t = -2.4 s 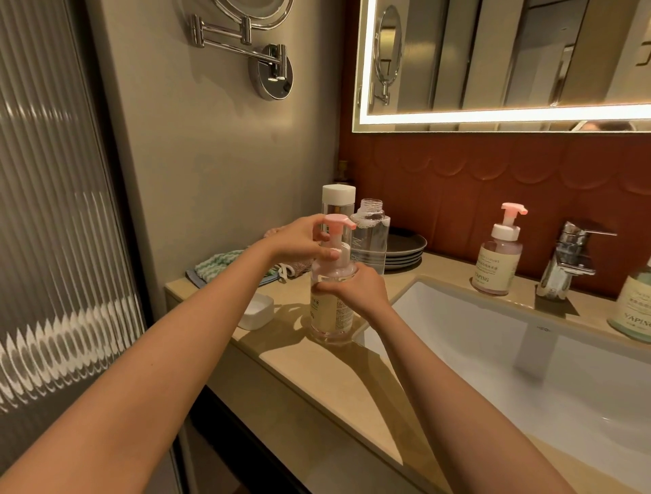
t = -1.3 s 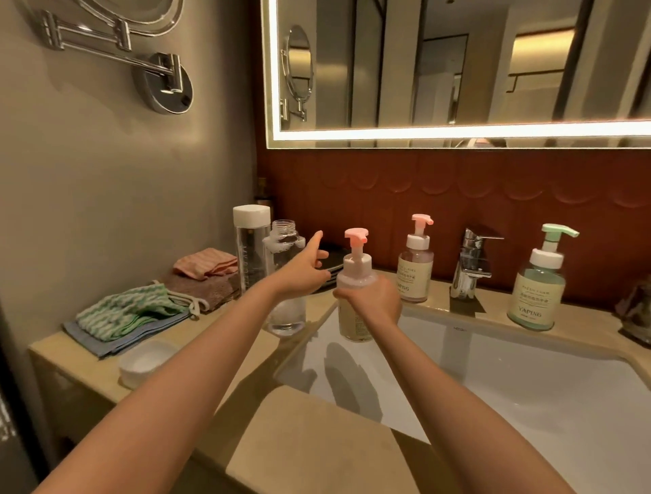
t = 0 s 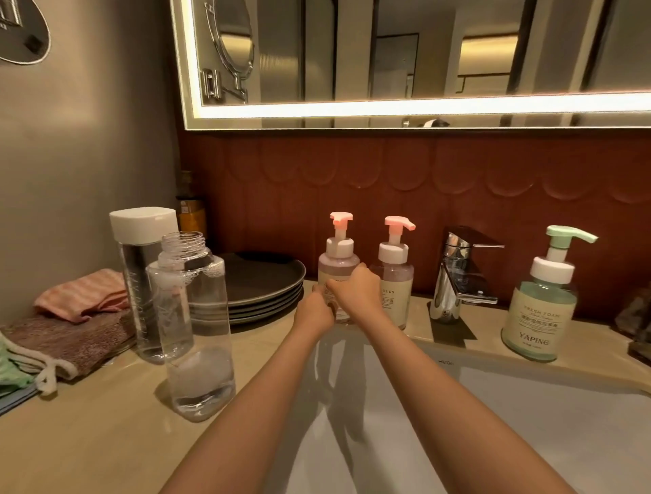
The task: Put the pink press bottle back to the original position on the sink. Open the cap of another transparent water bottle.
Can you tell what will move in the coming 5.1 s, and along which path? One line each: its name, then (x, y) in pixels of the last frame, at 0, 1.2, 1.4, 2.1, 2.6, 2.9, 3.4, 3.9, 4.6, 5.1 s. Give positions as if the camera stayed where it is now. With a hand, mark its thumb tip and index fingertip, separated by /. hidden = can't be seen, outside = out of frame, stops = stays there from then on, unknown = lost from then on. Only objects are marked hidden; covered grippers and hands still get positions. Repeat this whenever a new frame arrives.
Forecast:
pink pump bottle: (393, 293) (391, 299) (373, 313) (97, 477) (32, 432) stops
pink and white pump head: (396, 241) (400, 245) (387, 247) outside outside outside stops
transparent water bottle: (193, 331) (193, 331) (193, 331) (193, 331) (193, 331) (193, 331) (192, 330) (153, 389) (158, 388) (148, 396)
white bottle cap: outside outside outside outside outside outside outside outside (74, 290) (70, 292)
left hand: (329, 302)/(325, 286) (376, 306)/(370, 279) (376, 320)/(349, 281) (108, 480)/(99, 383) (4, 492)/outside outside outside (40, 184)/(18, 131) (148, 270)/(106, 227) (173, 279)/(168, 245)
right hand: (328, 276)/(352, 267) (369, 282)/(413, 268) (349, 297)/(390, 272) (40, 460)/(157, 361) outside/(85, 343) (55, 344)/(129, 315) (142, 311)/(220, 285) (92, 374)/(175, 330) (103, 374)/(179, 325) (88, 377)/(164, 343)

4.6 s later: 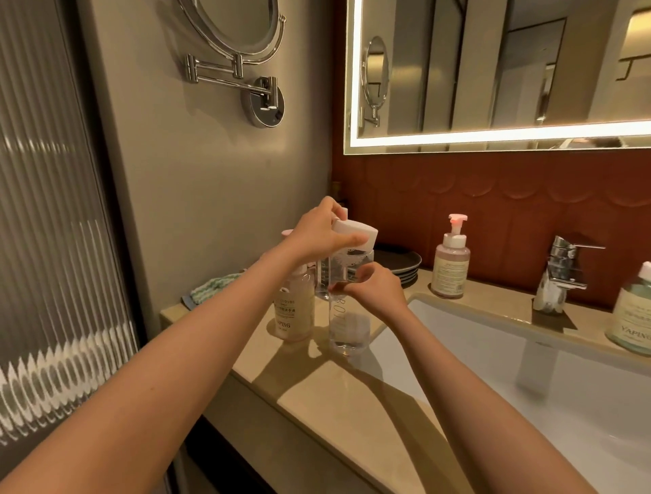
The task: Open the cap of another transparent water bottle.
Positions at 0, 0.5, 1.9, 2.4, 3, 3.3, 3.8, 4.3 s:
pink pump bottle: (294, 307) (294, 307) (294, 307) (294, 307) (295, 305) (295, 306) (303, 308) (329, 314)
pink and white pump head: (289, 235) (289, 235) (289, 235) (289, 235) (289, 250) (289, 251) (298, 252) (328, 255)
transparent water bottle: (350, 296) (349, 297) (348, 298) (347, 281) (311, 251) (313, 249) (300, 252) (300, 252)
white bottle cap: (354, 234) (349, 236) (350, 239) (346, 228) (305, 221) stops
left hand: (362, 234)/(345, 214) (376, 238)/(362, 225) (356, 248)/(363, 242) (351, 222)/(352, 202) (298, 282)/(302, 254) (302, 280)/(302, 259) (314, 279)/(305, 253) (347, 278)/(337, 259)
right hand: (328, 284)/(354, 271) (324, 283)/(349, 278) (326, 285)/(351, 282) (326, 268)/(355, 257) (300, 253)/(319, 252) (296, 256)/(313, 248) (320, 262)/(320, 252) (315, 303)/(326, 280)

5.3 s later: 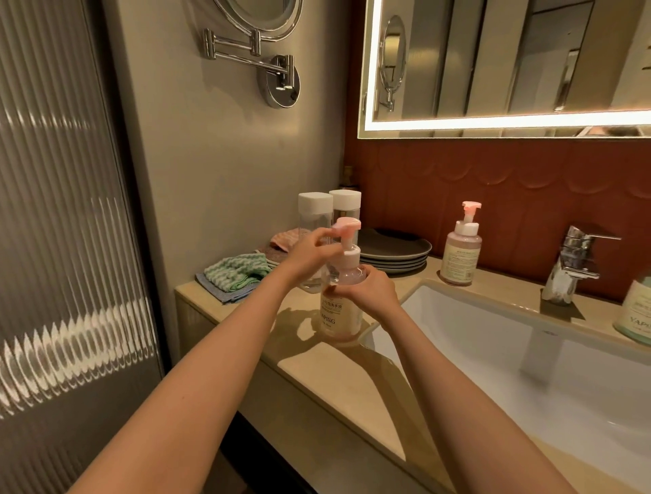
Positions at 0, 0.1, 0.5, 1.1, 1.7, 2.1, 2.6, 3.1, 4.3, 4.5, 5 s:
pink and white pump head: (347, 244) (348, 245) (346, 243) (324, 179) (312, 262) (314, 289) (308, 298) stops
transparent water bottle: (348, 215) (348, 215) (348, 215) (348, 215) (348, 215) (348, 215) (348, 215) (342, 220) (401, 238) (420, 252) (444, 345)
white bottle cap: (345, 200) (345, 200) (345, 200) (345, 200) (345, 200) (345, 200) (345, 200) (348, 200) (406, 216) (413, 220) (406, 245)
left hand: (344, 246)/(342, 234) (333, 244)/(334, 235) (343, 242)/(336, 231) (336, 186)/(321, 173) (315, 276)/(308, 250) (318, 297)/(314, 277) (317, 220)/(328, 209) (337, 197)/(346, 182) (421, 220)/(424, 204) (432, 223)/(434, 208) (426, 241)/(432, 228)
right hand: (326, 288)/(346, 270) (324, 288)/(347, 269) (326, 288)/(345, 271) (324, 289)/(346, 273) (325, 292)/(345, 268) (324, 294)/(343, 263) (365, 263)/(375, 233) (333, 231)/(359, 216) (380, 256)/(390, 234) (389, 265)/(398, 243) (369, 294)/(383, 269)

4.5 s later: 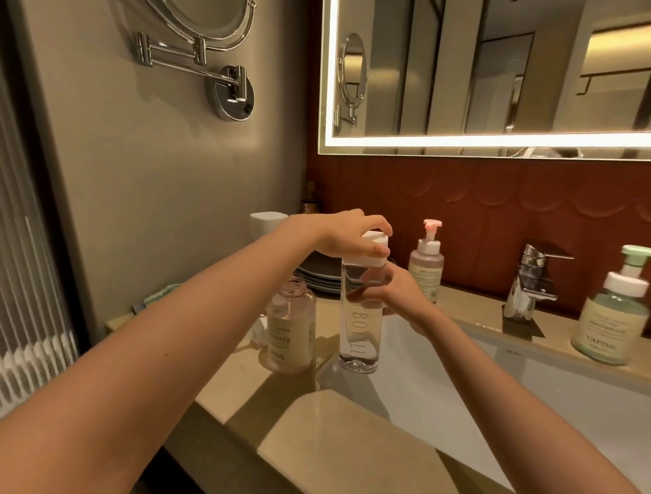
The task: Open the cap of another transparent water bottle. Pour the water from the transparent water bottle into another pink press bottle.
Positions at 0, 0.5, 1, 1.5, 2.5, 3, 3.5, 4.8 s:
pink pump bottle: (291, 328) (291, 328) (291, 328) (291, 328) (291, 328) (291, 328) (292, 332) (332, 371)
transparent water bottle: (361, 311) hidden hidden hidden hidden hidden hidden outside
white bottle cap: (369, 247) (357, 281) (351, 283) (343, 280) (301, 244) (242, 400) stops
left hand: (390, 249)/(393, 231) (382, 273)/(389, 256) (388, 266)/(320, 261) (382, 267)/(343, 257) (313, 232)/(292, 245) (264, 422)/(242, 353) (320, 307)/(255, 258) (367, 352)/(334, 309)
right hand: (347, 294)/(356, 270) (322, 334)/(339, 303) (309, 335)/(342, 297) (304, 335)/(339, 300) (308, 340)/(340, 305) (309, 338)/(343, 302) (337, 359)/(365, 307) (380, 357)/(393, 301)

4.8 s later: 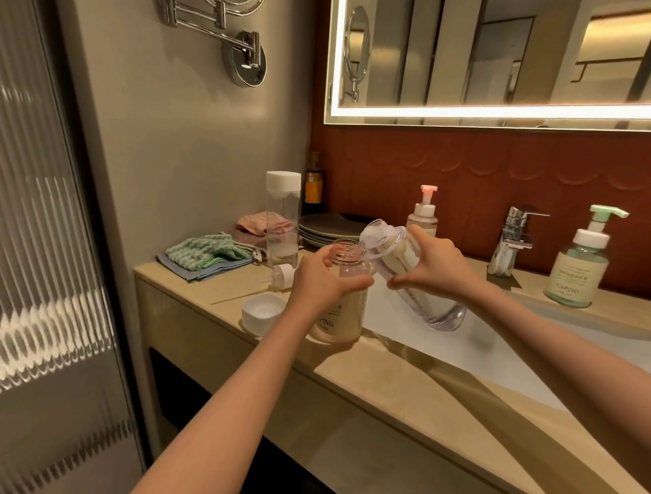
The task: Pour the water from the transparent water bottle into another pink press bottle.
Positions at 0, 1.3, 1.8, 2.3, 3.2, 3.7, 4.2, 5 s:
transparent water bottle: (412, 275) (419, 261) (420, 261) (420, 261) (420, 258) stops
right hand: (384, 281)/(395, 239) (391, 271)/(394, 227) (393, 270)/(395, 227) (394, 271)/(398, 231) (395, 269)/(398, 228) (397, 265)/(395, 219) (396, 263)/(393, 216) (397, 261)/(392, 213)

